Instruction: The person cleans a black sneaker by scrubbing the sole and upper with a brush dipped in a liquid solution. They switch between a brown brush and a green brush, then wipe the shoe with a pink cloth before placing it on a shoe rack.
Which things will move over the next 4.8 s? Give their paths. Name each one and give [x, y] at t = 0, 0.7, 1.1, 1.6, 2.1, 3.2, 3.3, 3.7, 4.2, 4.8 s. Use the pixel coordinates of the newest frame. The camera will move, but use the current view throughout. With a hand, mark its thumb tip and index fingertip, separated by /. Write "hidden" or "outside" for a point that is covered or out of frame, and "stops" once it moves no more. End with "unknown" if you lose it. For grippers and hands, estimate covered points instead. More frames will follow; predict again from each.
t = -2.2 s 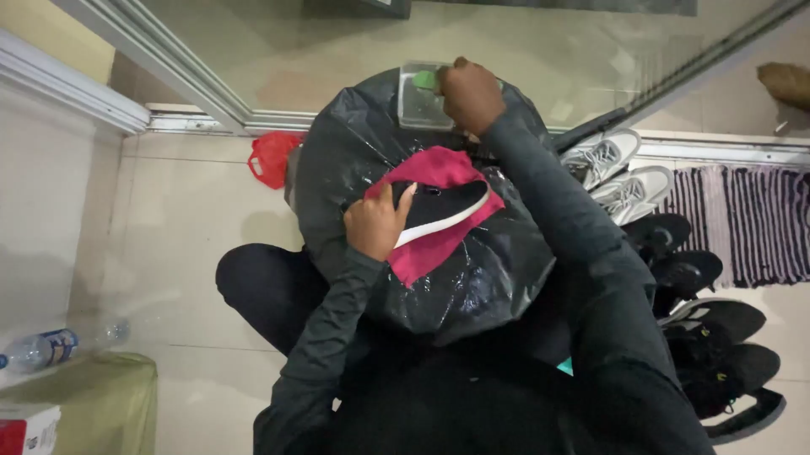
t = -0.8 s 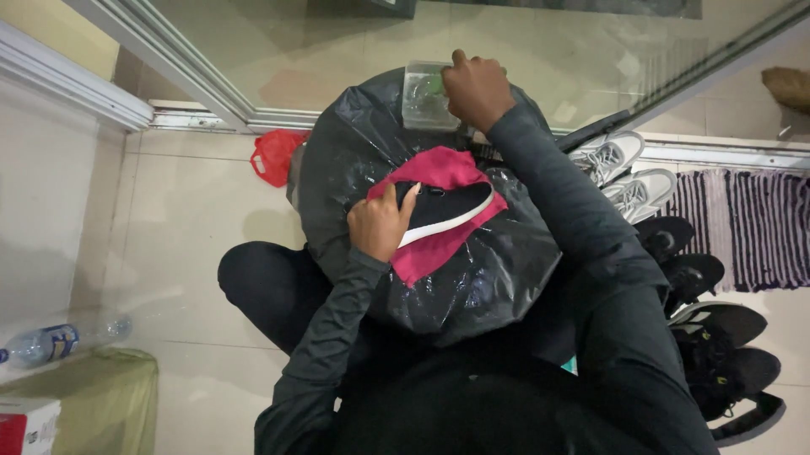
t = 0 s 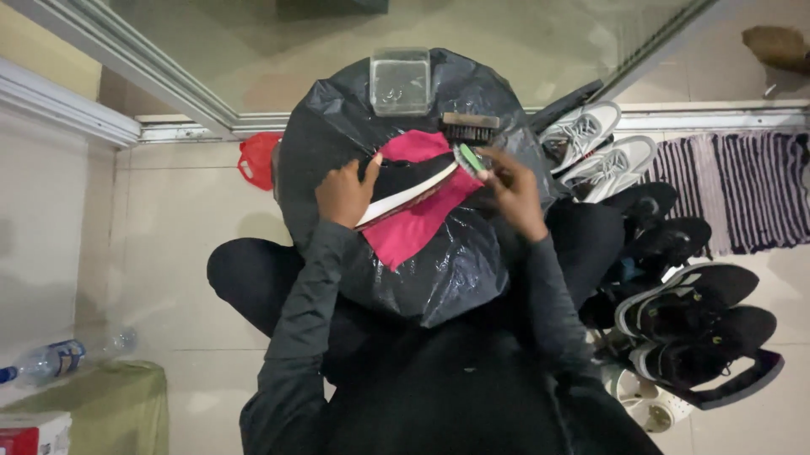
black sneaker with white sole edge: [402, 188] [404, 185] [402, 188] [401, 193] [381, 174] [382, 179] [384, 176] [376, 178] [373, 176] [370, 180]
green plastic brush: [476, 164] [491, 126] [465, 165] [473, 171] [469, 148] [485, 171] stops
brown wooden block brush: [470, 126] [470, 126] [470, 126] [470, 126] [470, 126] [458, 131] [459, 132] [430, 68] [394, 73] [389, 72]
left hand: [380, 164]/[361, 172] [351, 168]/[359, 199] [349, 177]/[352, 204] [342, 185]/[343, 208] [322, 169]/[336, 194] [354, 174]/[338, 183] [359, 186]/[351, 187] [364, 194]/[363, 224] [364, 196]/[353, 226] [365, 143]/[343, 116]
right hand: [477, 172]/[478, 156] [488, 135]/[491, 111] [482, 170]/[466, 152] [490, 172]/[474, 159] [472, 157]/[472, 140] [473, 136]/[474, 124] [457, 148]/[465, 126] [429, 79]/[447, 70] [395, 70]/[405, 58] [397, 67]/[401, 56]

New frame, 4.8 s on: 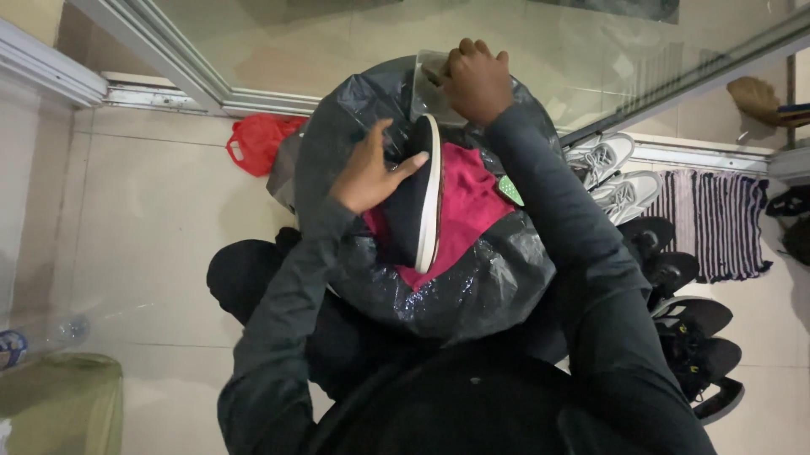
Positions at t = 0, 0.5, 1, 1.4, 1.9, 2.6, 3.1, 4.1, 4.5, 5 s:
black sneaker with white sole edge: [416, 196] [416, 190] [438, 179] [448, 170] [438, 158] [440, 165] stops
brown wooden block brush: [435, 77] [484, 74] [489, 114] [494, 120] [484, 145] [486, 161] [486, 167] [486, 150] [494, 150] [491, 157]
left hand: [423, 158]/[391, 122] [448, 143]/[425, 115] [457, 189]/[451, 107] [466, 197]/[459, 104] [452, 190]/[434, 97] [457, 205]/[440, 117] [457, 210]/[439, 120] [457, 211]/[435, 123] stops
right hand: [448, 73]/[453, 62] [490, 91]/[498, 70] [485, 139]/[490, 103] [496, 140]/[501, 110] [484, 157]/[483, 134] [485, 172]/[489, 146] [482, 184]/[488, 153] [485, 175]/[484, 146] [483, 176]/[493, 142] [482, 179]/[493, 147]

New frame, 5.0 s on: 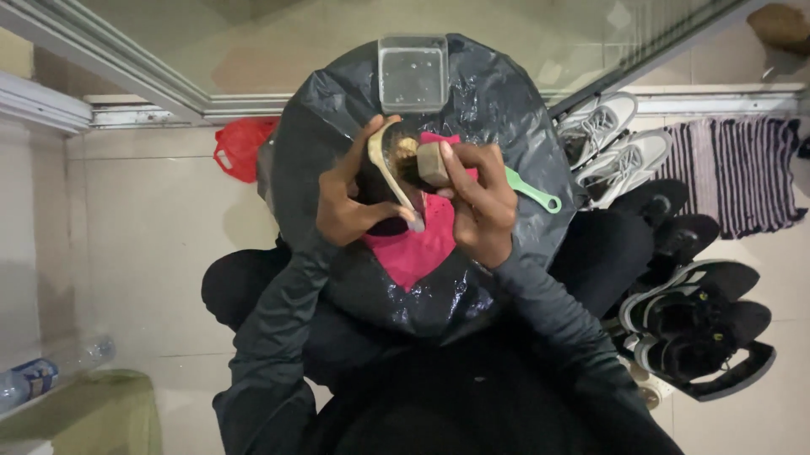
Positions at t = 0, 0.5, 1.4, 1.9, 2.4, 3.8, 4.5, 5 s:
brown wooden block brush: [429, 164] [427, 65] [404, 47] [402, 56] [400, 68] [429, 160] [416, 170] [419, 174]
left hand: [415, 214]/[375, 121] [425, 234]/[394, 141] [415, 232]/[379, 137] [414, 229]/[378, 135] [414, 231]/[377, 136] [411, 214]/[374, 118] [405, 217]/[365, 121] [402, 219]/[365, 124]
right hand: [437, 180]/[441, 146] [441, 81]/[437, 46] [420, 55]/[410, 24] [391, 65]/[407, 57] [404, 88]/[402, 58] [446, 150]/[430, 133] [437, 159]/[420, 141] [434, 166]/[428, 144]

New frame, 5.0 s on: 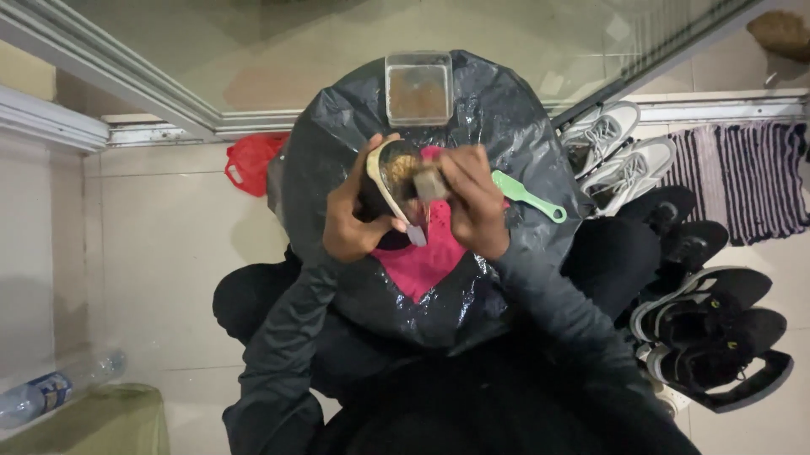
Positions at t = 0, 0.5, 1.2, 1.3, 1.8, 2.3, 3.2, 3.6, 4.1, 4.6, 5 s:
black sneaker with white sole edge: [392, 187] [394, 187] [393, 190] [395, 189] [393, 190] [392, 191] [389, 190] [385, 188] [377, 184] stops
brown wooden block brush: [428, 185] [432, 195] [437, 206] [437, 187] [431, 196] [431, 207] [436, 220] [438, 221] [432, 228] [433, 228] [430, 222]
left hand: [412, 229]/[376, 138] [407, 224]/[374, 137] [409, 229]/[378, 141] [412, 229]/[381, 141] [410, 234]/[377, 141] [405, 231]/[375, 141] [399, 223]/[364, 140] [390, 223]/[357, 137] [369, 211]/[343, 130] [358, 202]/[327, 125] [368, 208]/[335, 127]
right hand: [442, 177]/[436, 156] [443, 190]/[435, 170] [445, 209]/[442, 189] [447, 186]/[443, 164] [446, 188]/[435, 171] [444, 198]/[433, 180] [446, 215]/[439, 200] [449, 219]/[440, 202] [446, 233]/[435, 212] [437, 239]/[439, 215] [434, 234]/[438, 208]

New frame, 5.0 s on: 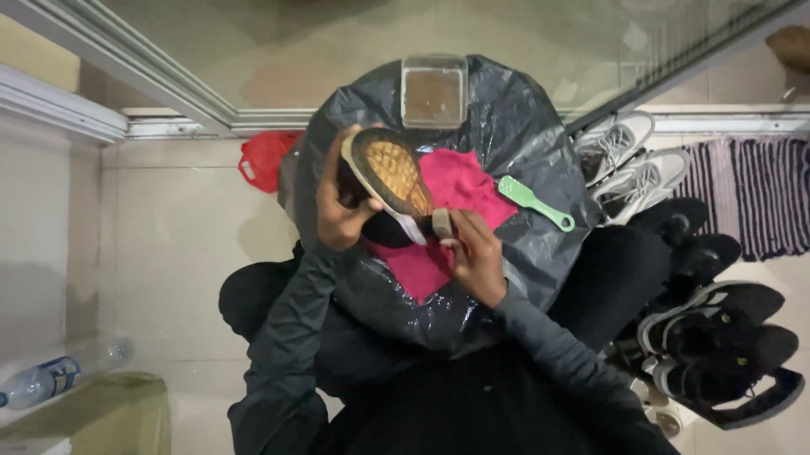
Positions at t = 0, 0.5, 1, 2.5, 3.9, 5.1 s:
black sneaker with white sole edge: [389, 181] [391, 193] [395, 199] [402, 198] stops
brown wooden block brush: [440, 224] [431, 163] [415, 176] [422, 166] [427, 113] [419, 98]
left hand: [382, 207]/[353, 126] [404, 222]/[372, 140] [413, 227]/[388, 143] [424, 230]/[390, 146] [417, 234]/[388, 147] [412, 230]/[384, 152]
right hand: [443, 235]/[449, 210] [437, 175]/[442, 148] [424, 187]/[426, 156] [444, 169]/[433, 147] [448, 126]/[445, 97] [426, 93]/[431, 99]

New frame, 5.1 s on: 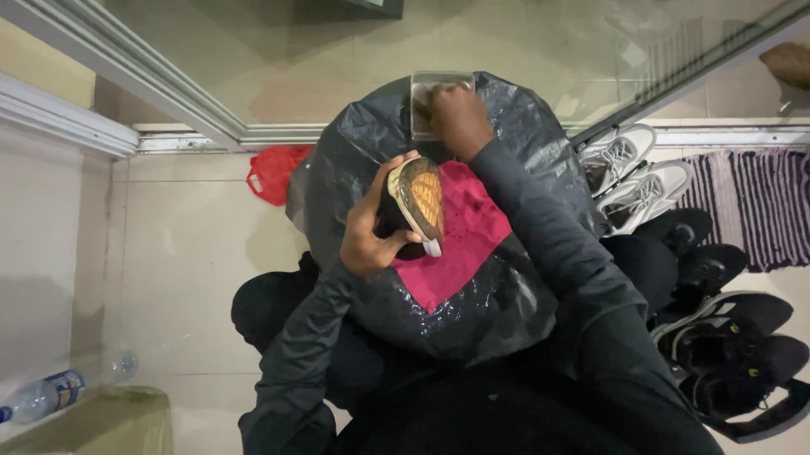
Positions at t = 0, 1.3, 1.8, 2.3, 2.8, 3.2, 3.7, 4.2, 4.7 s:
brown wooden block brush: [425, 111] [454, 184] [440, 181] [433, 168] [429, 167] [437, 169] [430, 194] [426, 201] [416, 187]
right hand: [432, 106]/[438, 112] [456, 197]/[464, 169] [446, 192]/[452, 165] [441, 180]/[446, 152] [439, 175]/[437, 146] [456, 183]/[445, 157] [444, 202]/[441, 176] [437, 210]/[439, 186] [432, 206]/[433, 176]

